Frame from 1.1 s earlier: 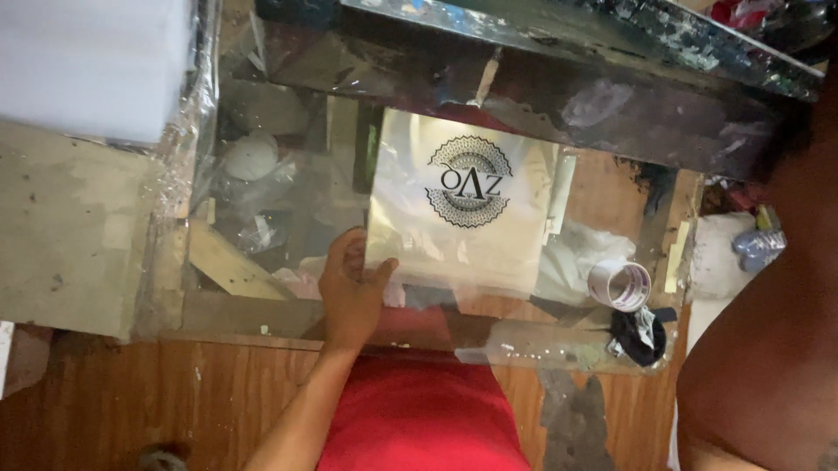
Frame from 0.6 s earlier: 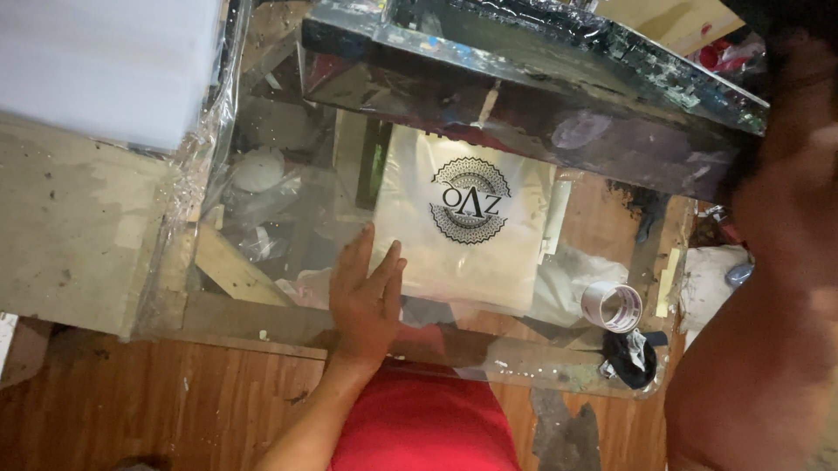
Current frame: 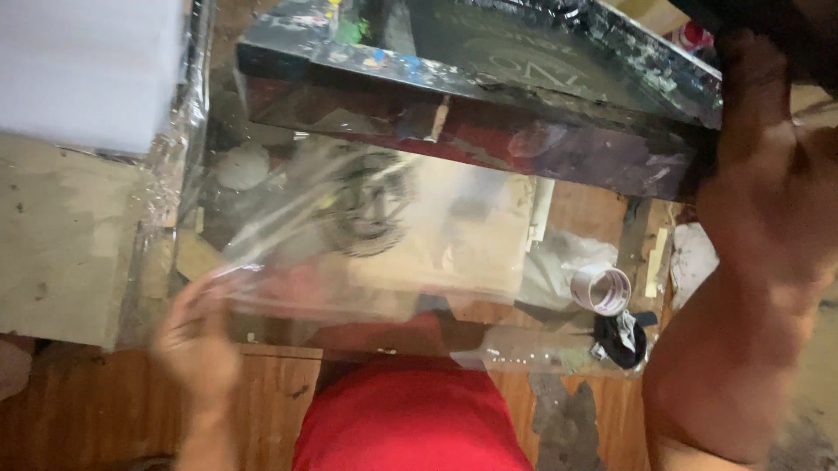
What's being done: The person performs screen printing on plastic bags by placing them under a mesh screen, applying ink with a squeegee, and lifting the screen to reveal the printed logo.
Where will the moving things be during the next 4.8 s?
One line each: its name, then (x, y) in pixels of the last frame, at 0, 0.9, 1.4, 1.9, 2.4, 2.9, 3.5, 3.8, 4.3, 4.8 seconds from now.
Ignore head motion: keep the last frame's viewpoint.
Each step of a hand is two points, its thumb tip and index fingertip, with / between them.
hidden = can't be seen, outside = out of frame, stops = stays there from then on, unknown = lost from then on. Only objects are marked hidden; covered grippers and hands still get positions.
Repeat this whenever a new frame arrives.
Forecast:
paint-stained screen printing frame: (511, 72) (541, 72) (530, 55) (513, 29) (457, 116) (447, 160) (433, 156) (435, 163) (445, 177) (427, 167)
wooden squeegee: (773, 29) outside outside outside (536, 208) (486, 111) (451, 173) (446, 285) (461, 232) (451, 79)
clear plastic bag: (360, 209) (167, 226) (167, 226) (167, 226) (167, 226) (167, 226) hidden hidden hidden hidden
left hand: (226, 294)/(215, 277) (336, 204)/(316, 180) (423, 90)/(407, 85) (397, 161)/(395, 151) (376, 351)/(348, 287) (361, 346)/(342, 345) (355, 331)/(329, 351) (353, 332)/(335, 346) (363, 339)/(353, 344) (365, 338)/(355, 366)
right hand: (754, 38)/(728, 29) (693, 173)/(757, 35) unknown

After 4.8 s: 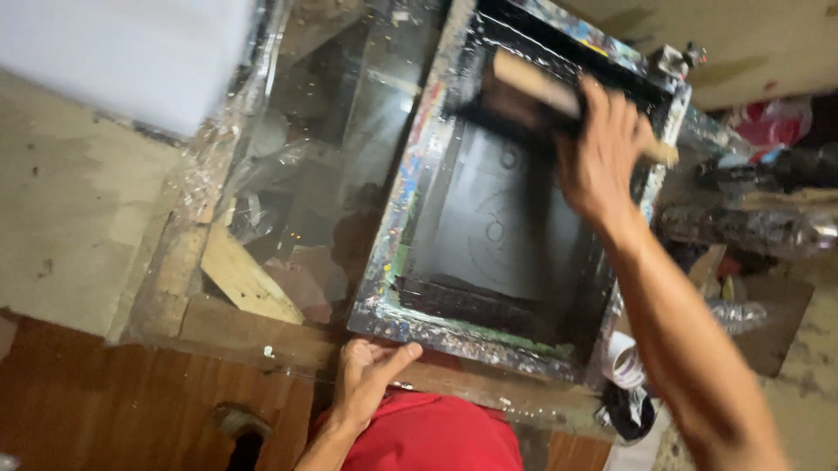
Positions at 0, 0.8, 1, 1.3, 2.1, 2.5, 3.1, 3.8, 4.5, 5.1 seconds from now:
paint-stained screen printing frame: (517, 190) (698, 164) (692, 150) (727, 165) (715, 186) (693, 181) (693, 159) (741, 113) (669, 159) (537, 185)
wooden squeegee: (576, 111) outside outside outside outside outside outside outside (816, 209) (618, 183)
clear plastic bag: hidden (525, 255) (524, 251) (536, 265) (307, 220) (285, 257) (285, 257) hidden hidden hidden
left hand: (419, 347)/(405, 373) (436, 301)/(408, 257) (436, 289)/(423, 268) (445, 306)/(444, 285) (149, 306)/(130, 296) (179, 325)/(135, 326) (464, 146)/(460, 111) (455, 224)/(440, 185) unknown
right hand: (559, 142)/(579, 88) outside outside outside outside outside outside outside outside (619, 200)/(623, 165)

